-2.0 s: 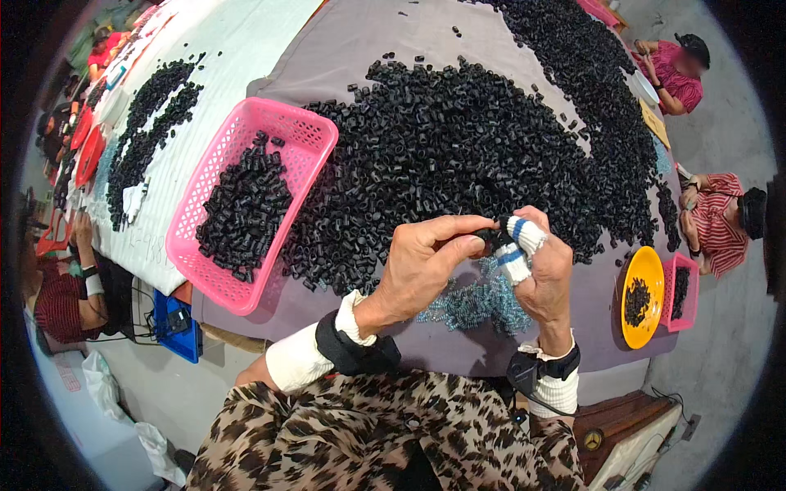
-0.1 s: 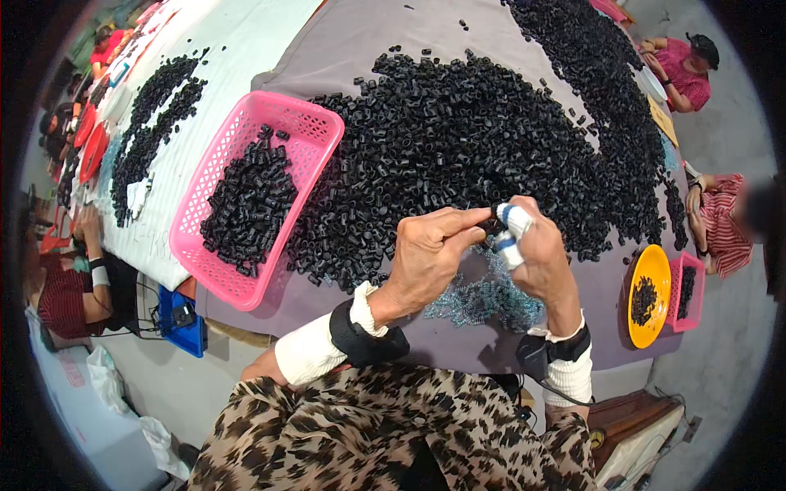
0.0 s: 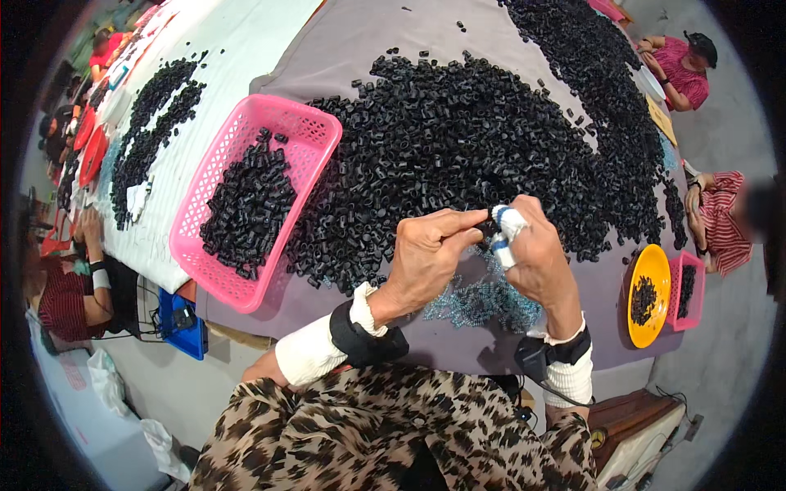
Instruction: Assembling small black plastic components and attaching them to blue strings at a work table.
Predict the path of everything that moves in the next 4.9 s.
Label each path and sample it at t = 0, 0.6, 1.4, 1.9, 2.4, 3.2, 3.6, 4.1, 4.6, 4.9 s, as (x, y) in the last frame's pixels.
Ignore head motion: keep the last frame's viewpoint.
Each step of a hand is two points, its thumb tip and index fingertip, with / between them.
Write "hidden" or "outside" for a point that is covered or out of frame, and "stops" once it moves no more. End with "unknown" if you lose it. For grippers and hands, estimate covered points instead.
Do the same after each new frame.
small black plastic clip: (488, 227) (498, 226) (490, 224) (481, 232) (482, 235) (471, 228) (463, 232) (428, 202) hidden hidden
left hand: (476, 231)/(486, 210) (479, 233)/(489, 213) (475, 218)/(487, 220) (471, 222)/(486, 237) (470, 227)/(486, 242) (457, 218)/(479, 230) (441, 210)/(470, 227) (411, 200)/(436, 210) (348, 210)/(372, 206) (388, 225)/(402, 222)
right hand: (502, 245)/(502, 230) (506, 236)/(507, 221) (482, 235)/(499, 227) (484, 243)/(496, 239) (486, 245)/(497, 245) (475, 243)/(488, 231) (469, 248)/(480, 237) (466, 232)/(475, 210) (465, 262)/(465, 256) (449, 258)/(448, 249)

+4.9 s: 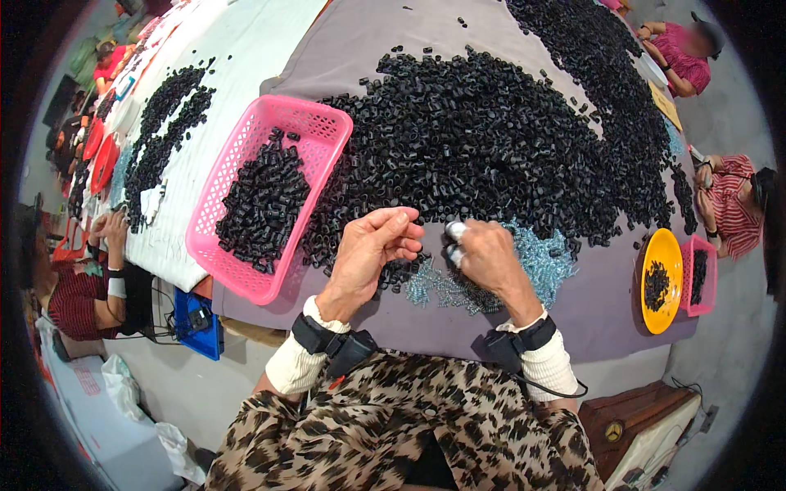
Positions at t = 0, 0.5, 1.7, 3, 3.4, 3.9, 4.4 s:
left hand: (398, 214)/(411, 212) (412, 217)/(419, 218) (418, 243)/(414, 238) (442, 227)/(442, 217) (451, 239)/(452, 224) (462, 239)/(461, 225) (463, 232)/(464, 217)
right hand: (459, 247)/(458, 238) (483, 248)/(477, 238) (462, 264)/(464, 260) (499, 249)/(503, 245) (491, 254)/(495, 251) (498, 244)/(500, 237) (488, 232)/(491, 219)

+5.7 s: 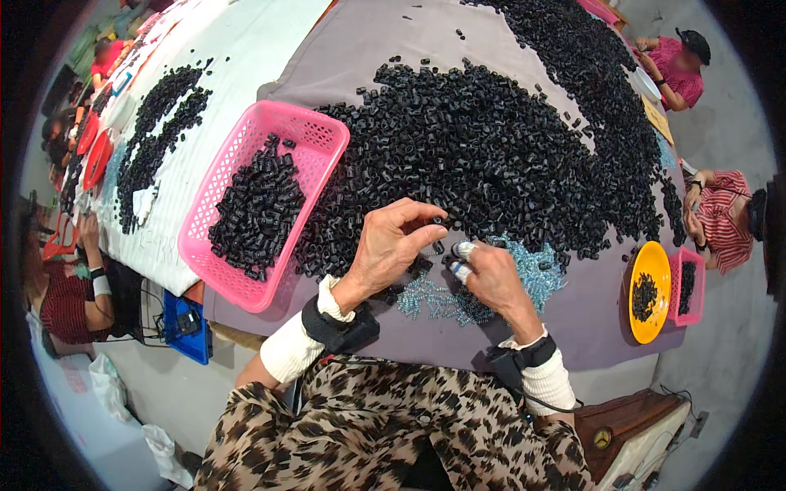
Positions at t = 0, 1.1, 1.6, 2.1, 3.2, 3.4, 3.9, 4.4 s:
small black plastic clip: (440, 222) (480, 221) (509, 236) (509, 241) (508, 246) (502, 246) (502, 245) (495, 242)
left hand: (440, 230)/(441, 215) (485, 224)/(489, 215) (499, 247)/(507, 222) (495, 251)/(503, 227) (495, 255)/(505, 233) (491, 255)/(499, 237) (492, 254)/(499, 232) (489, 249)/(492, 245)
right hand: (459, 261)/(462, 258) (498, 256)/(501, 241) (519, 246)/(525, 225) (517, 259)/(521, 233) (518, 266)/(522, 245) (517, 265)/(518, 246) (518, 266)/(517, 247) (496, 262)/(507, 251)

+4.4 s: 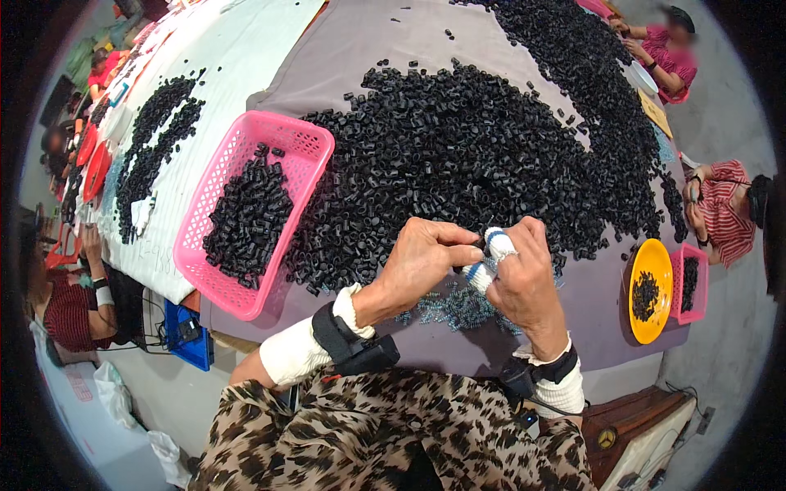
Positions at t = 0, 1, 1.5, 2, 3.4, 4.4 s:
left hand: (474, 253)/(478, 248) (462, 244)/(472, 258) (462, 246)/(472, 265) (461, 248)/(467, 268) (466, 258)/(474, 245) (462, 254)/(471, 241)
right hand: (483, 266)/(493, 255) (466, 263)/(484, 258) (473, 267)/(484, 258) (470, 270)/(483, 264) (493, 260)/(499, 250) (484, 272)/(491, 252)

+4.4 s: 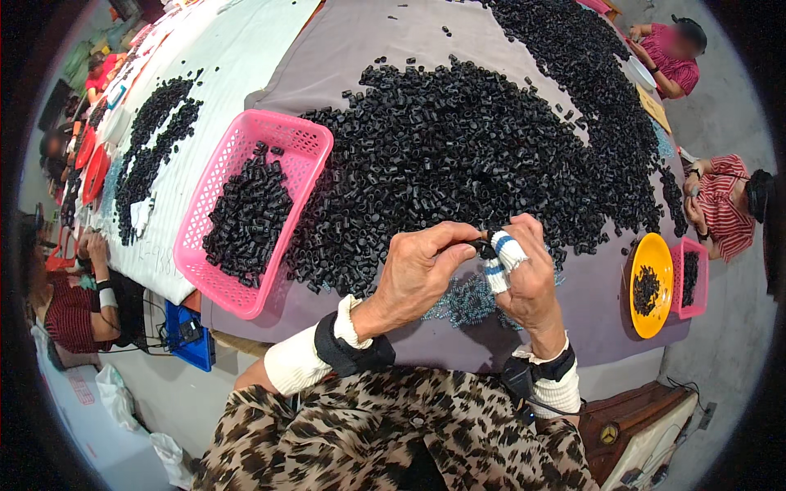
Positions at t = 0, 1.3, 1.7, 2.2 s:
small black plastic clip: (483, 247) (472, 229) (472, 230) (466, 232)
left hand: (463, 249)/(473, 236) (462, 231)/(467, 221) (462, 229)/(469, 223) (453, 224)/(471, 236)
right hand: (486, 267)/(492, 247) (488, 250)/(489, 236) (473, 247)/(481, 238) (465, 245)/(480, 236)

